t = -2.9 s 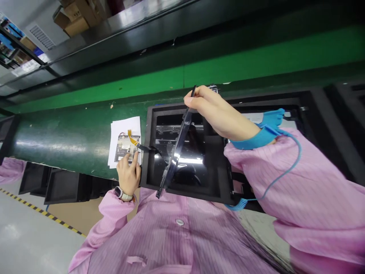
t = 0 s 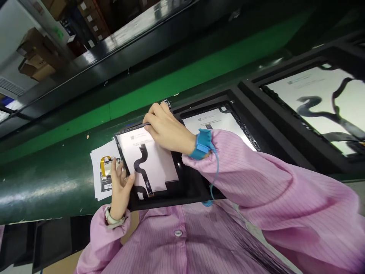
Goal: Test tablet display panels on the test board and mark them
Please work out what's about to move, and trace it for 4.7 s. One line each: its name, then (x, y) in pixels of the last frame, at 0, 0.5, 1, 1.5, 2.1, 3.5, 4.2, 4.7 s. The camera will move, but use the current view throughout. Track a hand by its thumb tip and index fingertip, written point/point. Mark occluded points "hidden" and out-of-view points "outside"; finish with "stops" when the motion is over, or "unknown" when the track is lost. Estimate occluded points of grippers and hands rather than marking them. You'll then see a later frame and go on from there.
tablet display panel: (149, 164) (118, 101) (123, 87) (115, 96) stops
tablet display panel: (154, 173) (154, 173) (154, 173) (154, 173) (195, 149) (153, 155) stops
orange flex cable: (103, 164) (103, 164) (103, 164) (103, 164) (103, 164) (105, 144) (115, 152) (120, 157)
left hand: (134, 173)/(120, 157) (106, 105)/(111, 105) (111, 88)/(114, 87) (137, 159)/(134, 148) (173, 178)/(184, 164) (110, 148)/(115, 144) (117, 152)/(121, 151) (124, 156)/(126, 161)
right hand: (146, 127)/(144, 129) (171, 109)/(165, 106) (160, 130)/(159, 128) (159, 147)/(161, 143) (181, 131)/(178, 121) (144, 164)/(143, 144) (147, 161)/(143, 144) (135, 153)/(134, 165)

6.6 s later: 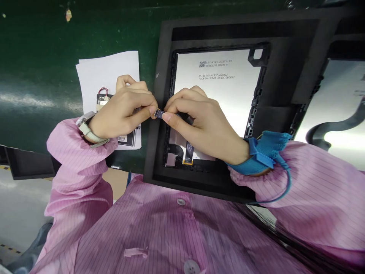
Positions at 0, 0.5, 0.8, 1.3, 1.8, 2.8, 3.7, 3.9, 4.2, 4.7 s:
tablet display panel: (216, 107) (216, 107) (216, 107) (216, 107) (216, 107) (216, 107) (155, 115) (134, 113) (134, 111) (186, 78)
orange flex cable: (153, 112) (154, 112) (154, 112) (144, 106) (130, 99) stops
left hand: (156, 108)/(150, 121) (160, 108)/(151, 121) (163, 109)/(151, 121) (165, 116)/(147, 122) (103, 121)/(112, 118) (136, 153)/(138, 132) unknown
right hand: (163, 115)/(167, 126) (163, 115)/(168, 125) (161, 115)/(166, 124) (158, 117)/(165, 125) (251, 165)/(257, 118) (238, 152)/(249, 133) unknown

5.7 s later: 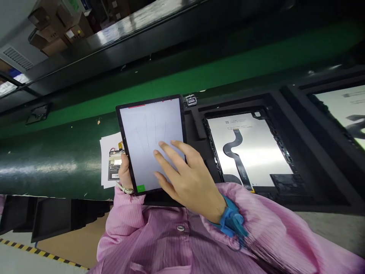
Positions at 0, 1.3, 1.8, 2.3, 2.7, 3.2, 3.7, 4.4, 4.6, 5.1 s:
tablet display panel: hidden hidden hidden (155, 145) (151, 144) (152, 141) (149, 146) (154, 145) (154, 144) (155, 152)

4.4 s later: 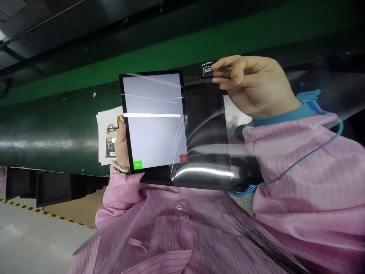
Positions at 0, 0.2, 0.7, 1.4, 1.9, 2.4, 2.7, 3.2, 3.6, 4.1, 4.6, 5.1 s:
tablet display panel: (155, 122) (154, 121) (155, 130) (154, 134) (147, 143) (145, 145) (151, 148) (165, 152) (175, 144) (180, 143) (184, 140) (176, 143)
orange flex cable: (119, 120) (119, 120) (119, 120) (119, 120) (119, 120) (119, 120) (119, 120) (119, 120) (119, 120) (119, 120) (119, 120) (131, 145)
black foam tray: (211, 129) (211, 129) (211, 129) (211, 129) (211, 129) (202, 132) (203, 139) (213, 145) stops
left hand: (121, 120)/(139, 115) (122, 119)/(139, 115) (124, 120)/(145, 117) (122, 124)/(140, 119) (130, 134)/(130, 127) (135, 137)/(133, 122) (145, 138)/(138, 121) (175, 142)/(164, 113) (125, 156)/(127, 148) (129, 156)/(131, 145) (120, 147)/(116, 133) (132, 141)/(132, 145)
right hand: (216, 89)/(237, 84) (213, 87)/(236, 83) (178, 88)/(172, 88) (177, 86)/(175, 89) (246, 159)/(264, 161) (276, 189)/(267, 185) (307, 200)/(289, 193) (140, 99)/(141, 81) (154, 98)/(152, 96) (158, 96)/(156, 91) (201, 105)/(197, 102) (156, 137)/(155, 135)

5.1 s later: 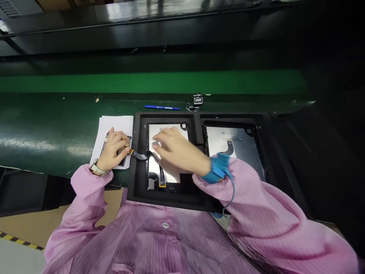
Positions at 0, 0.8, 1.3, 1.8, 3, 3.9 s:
tablet display panel: (168, 156) (168, 156) (168, 156) (167, 157) (110, 73) (104, 75)
orange flex cable: (129, 150) (131, 149) (128, 134) stops
left hand: (129, 147)/(128, 151) (131, 145)/(129, 151) (146, 171)/(155, 153) (150, 164)/(142, 142) (100, 52)/(102, 55) (154, 165)/(159, 151)
right hand: (154, 147)/(152, 144) (136, 151)/(138, 155) (169, 123)/(169, 120) (172, 119)/(170, 122) (208, 159)/(223, 144) (219, 154)/(207, 137)

